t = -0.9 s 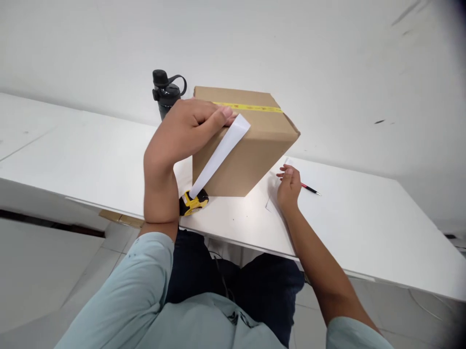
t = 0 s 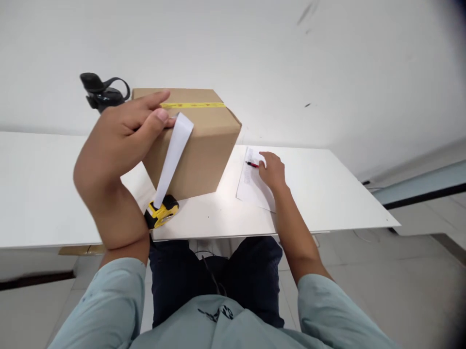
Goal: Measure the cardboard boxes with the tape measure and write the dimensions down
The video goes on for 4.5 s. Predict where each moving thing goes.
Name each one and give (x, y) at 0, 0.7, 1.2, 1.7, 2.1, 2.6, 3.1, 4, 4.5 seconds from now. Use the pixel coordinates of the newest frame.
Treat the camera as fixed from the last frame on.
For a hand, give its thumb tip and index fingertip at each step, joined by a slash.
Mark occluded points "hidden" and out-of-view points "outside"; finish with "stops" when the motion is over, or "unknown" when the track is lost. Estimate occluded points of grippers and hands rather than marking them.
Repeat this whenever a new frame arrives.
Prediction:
red and black pen: (256, 166) (279, 179) (268, 176) (268, 175) (268, 176) (269, 175) (269, 175) (269, 174) (274, 177)
right hand: (257, 162)/(255, 159) (265, 165)/(259, 163) (247, 170)/(255, 181) (248, 172)/(255, 182) stops

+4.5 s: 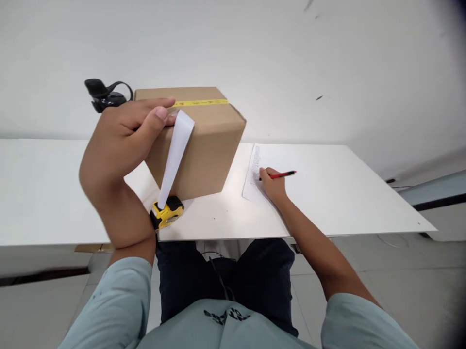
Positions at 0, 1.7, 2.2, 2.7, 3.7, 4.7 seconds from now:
yellow and black tape measure: (167, 212) (166, 217) (144, 255) (271, 213) (456, 59) hidden
red and black pen: (278, 175) (237, 173) (237, 173) (237, 173) (237, 173) hidden
right hand: (256, 169)/(261, 180) (166, 234)/(169, 202) (164, 256)/(171, 220) unknown

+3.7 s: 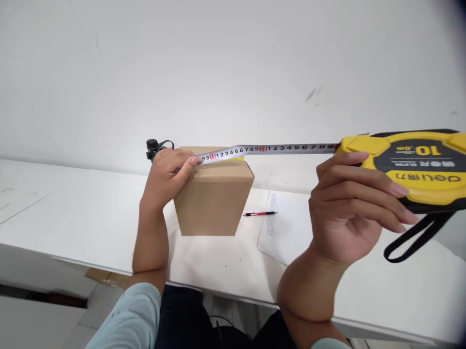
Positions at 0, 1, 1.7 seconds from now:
yellow and black tape measure: (404, 170) hidden (234, 207)
left hand: (195, 157)/(201, 166) (182, 151)/(189, 148) (218, 228)/(229, 196)

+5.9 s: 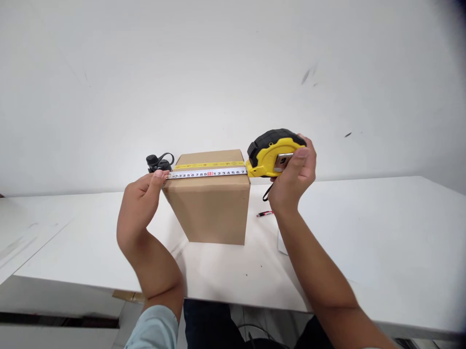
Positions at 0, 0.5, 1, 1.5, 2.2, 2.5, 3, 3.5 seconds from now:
yellow and black tape measure: (275, 155) (307, 143) (335, 148) (358, 170) (374, 173) (356, 181) (355, 187) (347, 189)
cardboard box with yellow tape: (212, 197) (212, 197) (222, 201) (226, 218) (225, 221) stops
left hand: (161, 169)/(171, 178) (179, 174)/(181, 169) (194, 200)/(196, 185) (185, 237)/(204, 228) (174, 176)/(195, 163) (179, 175)/(200, 167) (180, 171)/(195, 165) (184, 171)/(198, 171)

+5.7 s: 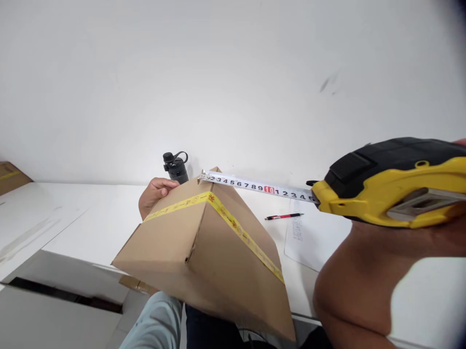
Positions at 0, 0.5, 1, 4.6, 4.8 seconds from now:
yellow and black tape measure: hidden hidden (329, 192) (364, 239) (308, 234)
cardboard box with yellow tape: (211, 254) hidden hidden (270, 275) (271, 281)

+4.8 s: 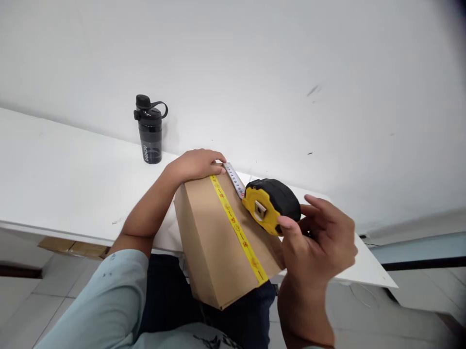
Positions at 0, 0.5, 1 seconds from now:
yellow and black tape measure: (271, 205) (263, 206) (261, 205)
left hand: (224, 170)/(224, 164) (222, 170)/(230, 162) (228, 179)/(228, 168)
right hand: (272, 211)/(300, 199) (275, 214)/(277, 194) (252, 216)/(272, 189)

